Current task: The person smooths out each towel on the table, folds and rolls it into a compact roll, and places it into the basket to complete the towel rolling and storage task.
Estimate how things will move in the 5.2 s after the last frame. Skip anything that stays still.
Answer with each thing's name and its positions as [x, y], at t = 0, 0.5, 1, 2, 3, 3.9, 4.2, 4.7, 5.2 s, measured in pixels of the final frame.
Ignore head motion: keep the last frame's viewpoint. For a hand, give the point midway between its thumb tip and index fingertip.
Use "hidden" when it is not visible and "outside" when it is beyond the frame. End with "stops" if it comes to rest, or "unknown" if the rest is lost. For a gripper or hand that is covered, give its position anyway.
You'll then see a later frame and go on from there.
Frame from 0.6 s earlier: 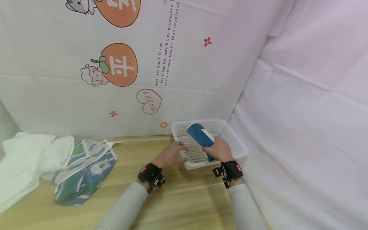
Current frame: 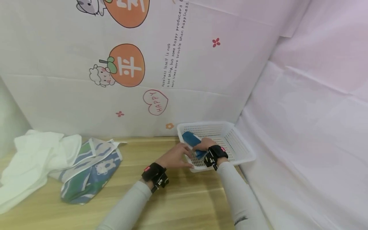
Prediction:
blue and white rolled towel: [194, 142] [192, 146] [181, 153] stops
blue and green striped towel: [91, 170] [91, 170] [91, 170] [97, 164] [114, 173] [126, 162] [126, 166] [129, 162] [122, 140]
left hand: [196, 164] [196, 164] [178, 162] [95, 166] [101, 145] [87, 144] [88, 150] [82, 147] [54, 135]
right hand: [201, 150] [198, 155] [195, 139] [121, 174] [138, 162] [171, 155] [174, 158] [183, 147] [188, 135]

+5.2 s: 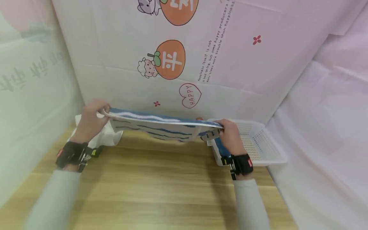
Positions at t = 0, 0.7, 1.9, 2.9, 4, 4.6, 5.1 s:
blue and green striped towel: [164, 127] [156, 163] [156, 166] [156, 171] [155, 174] [154, 179] [157, 164]
left hand: [111, 117] [102, 177] [125, 138] [124, 139] [110, 144] [103, 170] [112, 163]
right hand: [221, 128] [205, 185] [198, 161] [201, 154] [207, 158] [204, 185] [206, 170]

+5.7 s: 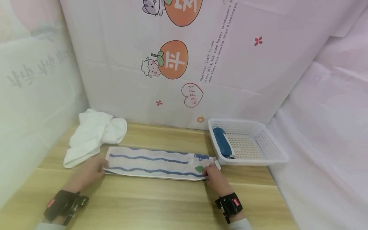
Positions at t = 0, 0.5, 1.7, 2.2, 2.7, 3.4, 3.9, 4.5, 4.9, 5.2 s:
blue and green striped towel: [158, 164] [160, 164] [157, 157] [155, 157] [160, 159] [171, 157] [173, 156] [175, 161] [172, 161] [169, 161]
left hand: [110, 169] [126, 159] [113, 154] [113, 145] [147, 129] [179, 140] [181, 143] [170, 147] [163, 151] [155, 158]
right hand: [210, 178] [197, 164] [187, 155] [184, 157] [176, 153] [178, 145] [186, 146] [200, 155] [189, 159] [184, 159]

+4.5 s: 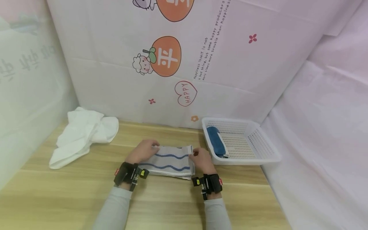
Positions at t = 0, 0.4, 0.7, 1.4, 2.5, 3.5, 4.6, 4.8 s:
blue and green striped towel: [168, 161] [165, 161] [162, 161] [161, 158] [163, 148] [159, 148] [161, 152] [162, 150]
left hand: [163, 147] [155, 151] [147, 158] [155, 164] [161, 169] [159, 162] [161, 164] [164, 163]
right hand: [194, 155] [183, 159] [178, 159] [168, 161] [167, 173] [167, 166] [168, 169] [168, 166]

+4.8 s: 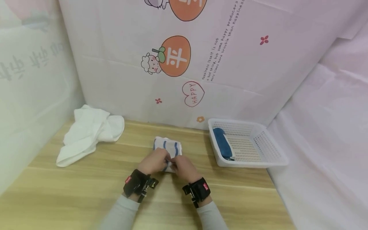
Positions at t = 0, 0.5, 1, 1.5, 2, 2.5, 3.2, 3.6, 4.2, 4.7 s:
blue and green striped towel: [168, 151] [170, 154] [170, 154] [170, 161] [171, 161] [169, 167] [170, 164] [170, 164] [172, 166] [185, 159]
left hand: [171, 164] [173, 161] [174, 162] [173, 163] [172, 161] [173, 160] [173, 164] [174, 169] [172, 170] [186, 163]
right hand: [175, 167] [176, 161] [177, 163] [179, 165] [177, 167] [177, 163] [175, 166] [175, 167] [176, 168] [186, 163]

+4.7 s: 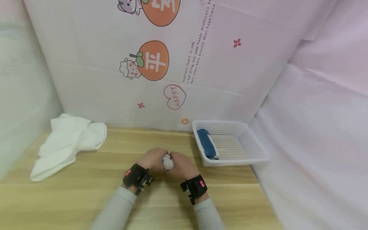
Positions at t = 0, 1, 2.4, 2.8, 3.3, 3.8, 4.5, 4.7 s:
blue and green striped towel: [168, 162] [211, 142] [220, 143] [220, 147] stops
white towel: [67, 142] [67, 142] [67, 142] [67, 142] [68, 139] [81, 136] [115, 145] [120, 149]
left hand: [170, 166] [210, 142] [199, 154] [154, 143] [76, 146] [81, 147] [145, 139] [155, 144]
right hand: [170, 165] [218, 150] [223, 141] [208, 140] [178, 140] [169, 143] [144, 150] [155, 149]

